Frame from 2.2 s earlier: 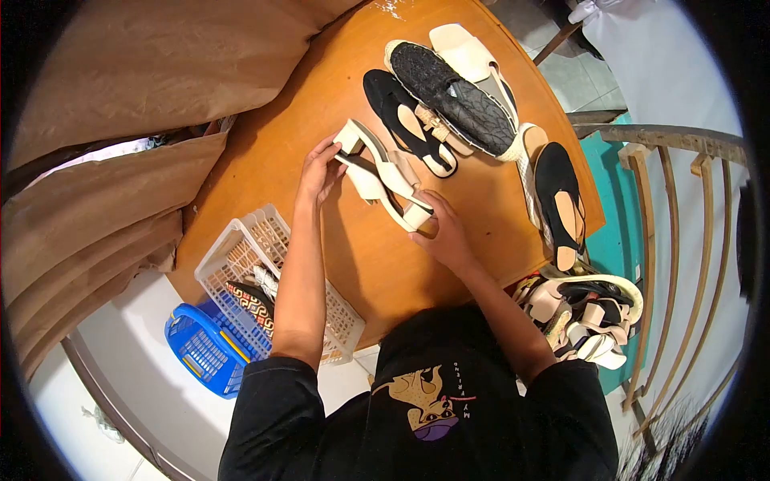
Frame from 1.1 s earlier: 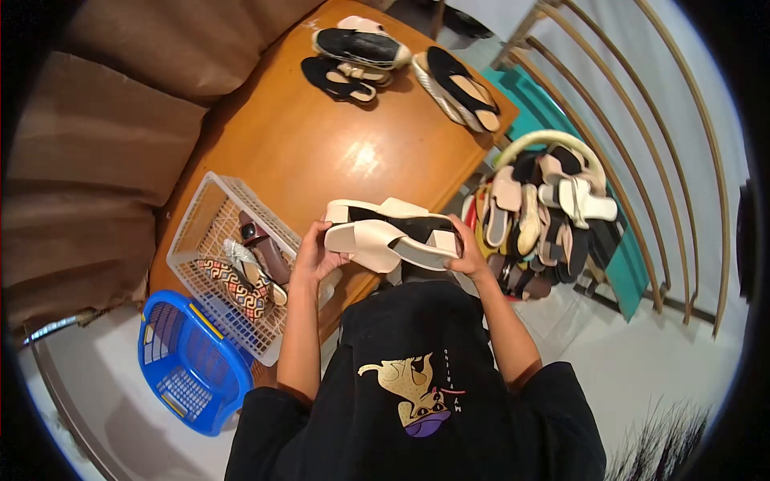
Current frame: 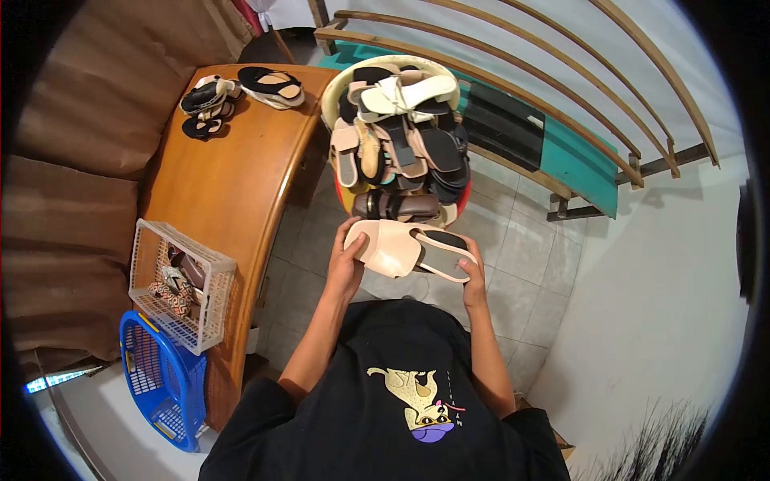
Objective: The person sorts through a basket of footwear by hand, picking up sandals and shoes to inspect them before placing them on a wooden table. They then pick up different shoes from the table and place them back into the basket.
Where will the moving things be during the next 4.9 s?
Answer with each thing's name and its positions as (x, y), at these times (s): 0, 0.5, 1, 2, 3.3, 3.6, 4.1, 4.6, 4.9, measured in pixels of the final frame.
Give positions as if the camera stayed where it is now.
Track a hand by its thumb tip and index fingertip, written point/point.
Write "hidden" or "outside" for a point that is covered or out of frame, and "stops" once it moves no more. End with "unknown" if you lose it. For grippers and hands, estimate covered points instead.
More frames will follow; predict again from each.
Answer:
pair of beige slingback heeled sandals: (409, 249) (435, 212) (420, 133) stops
left hand: (364, 233)/(361, 220) (389, 207)/(380, 197) (380, 138)/(369, 137) (385, 133)/(376, 133) (387, 132)/(374, 132) stops
right hand: (462, 260)/(455, 237) (485, 215)/(475, 204) (462, 130)/(455, 132) (459, 125)/(456, 131) (457, 124)/(455, 124) (457, 121)/(456, 124) (456, 124)/(456, 130) (457, 129)/(458, 130) (456, 130)/(456, 131)

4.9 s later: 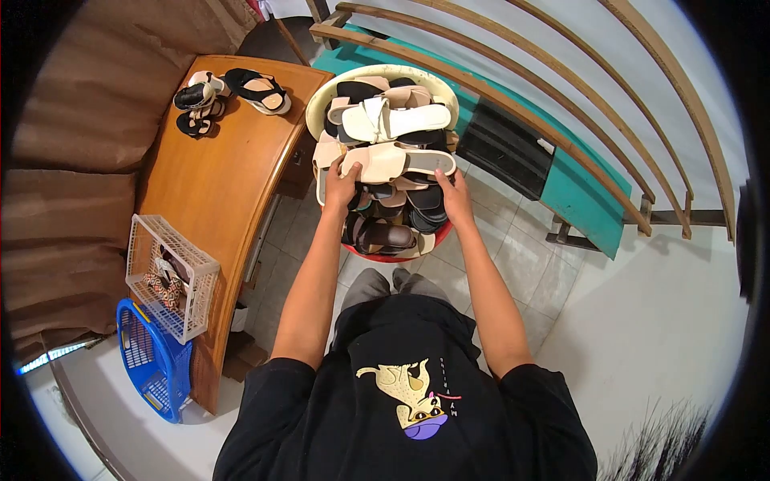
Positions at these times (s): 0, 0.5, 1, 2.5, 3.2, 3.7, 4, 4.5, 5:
pair of black espadrilles: (194, 94) (194, 94) (194, 94) (194, 94) (195, 98) (175, 122) (173, 151) (175, 204) (202, 232)
left hand: (359, 164)/(347, 158) (359, 164)/(346, 155) (291, 169)/(289, 160) (176, 112)/(179, 113) (181, 95)/(175, 106) (155, 120)/(153, 126) (152, 147)/(150, 153) (148, 207)/(151, 209) (178, 245)/(178, 238)
right hand: (438, 168)/(442, 163) (436, 168)/(441, 162) (341, 171)/(351, 137) (204, 109)/(209, 92) (203, 91)/(212, 82) (193, 101)/(192, 102) (194, 123)/(191, 131) (193, 169)/(190, 176) (203, 231)/(220, 208)

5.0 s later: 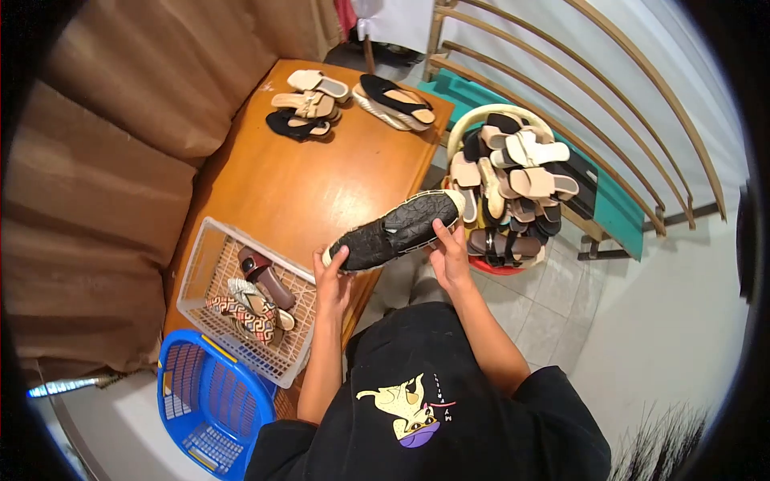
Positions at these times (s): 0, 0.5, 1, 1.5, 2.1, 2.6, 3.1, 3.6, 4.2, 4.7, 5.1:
pair of black espadrilles: (395, 231) (462, 265) (520, 290) (533, 259) (525, 238) (522, 237) (519, 236) (519, 235) (516, 235) (535, 233) (524, 234)
left hand: (344, 248)/(329, 242) (427, 288)/(417, 267) (483, 285)/(476, 275) (503, 248)/(498, 243) (505, 229)/(496, 226) (505, 229)/(494, 228) (497, 228)/(484, 230) (499, 230)/(486, 231) (496, 229)/(484, 231) (536, 238)/(527, 218) (529, 244)/(524, 227)
right hand: (437, 221)/(442, 202) (508, 257)/(508, 244) (559, 304)/(563, 290) (570, 273)/(572, 263) (560, 241)/(558, 236) (555, 239)/(553, 232) (554, 235)/(551, 234) (555, 233)/(554, 230) (552, 232)/(551, 229) (559, 237)/(573, 220) (545, 248)/(548, 228)

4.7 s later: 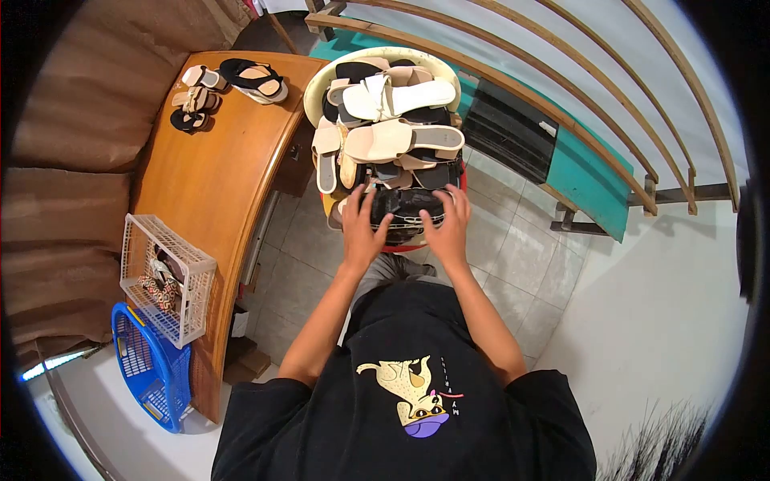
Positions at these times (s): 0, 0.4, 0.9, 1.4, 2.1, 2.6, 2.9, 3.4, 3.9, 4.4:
left hand: (387, 214)/(369, 188) (392, 220)/(384, 198) (391, 222)/(384, 200) (390, 222)/(379, 196) (335, 247)/(323, 233) (254, 238)/(246, 229) (207, 233)/(205, 226) (203, 211)/(206, 207) (208, 141)/(212, 141) (223, 67)/(217, 64)
right hand: (426, 211)/(448, 188) (415, 226)/(415, 198) (416, 227)/(412, 198) (412, 226)/(413, 197) (341, 245)/(335, 222) (277, 241)/(269, 221) (236, 230)/(230, 214) (220, 203)/(218, 188) (221, 119)/(218, 103) (252, 89)/(263, 58)

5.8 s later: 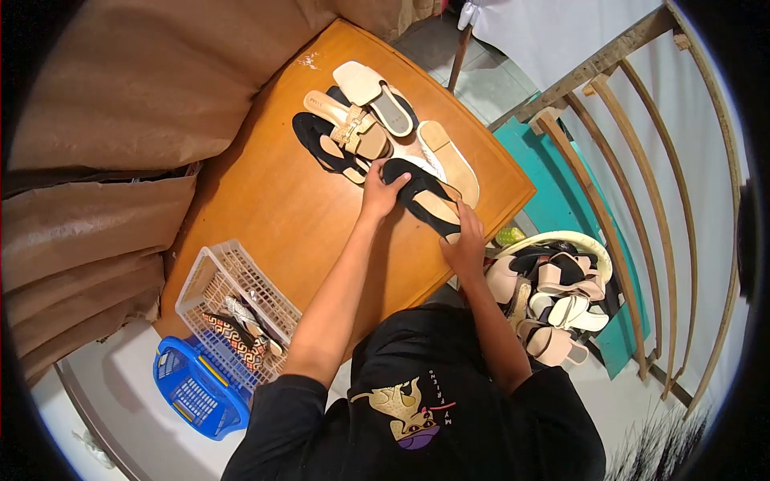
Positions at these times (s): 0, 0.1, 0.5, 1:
pair of black slingback flats: (423, 197) (424, 194) (424, 200) (423, 268)
left hand: (409, 175)/(394, 162) (410, 171)/(394, 158) (406, 172)/(390, 160) (380, 260)/(363, 245)
right hand: (444, 239)/(461, 200) (443, 236)/(460, 197) (450, 239)/(463, 205) (464, 304)/(481, 269)

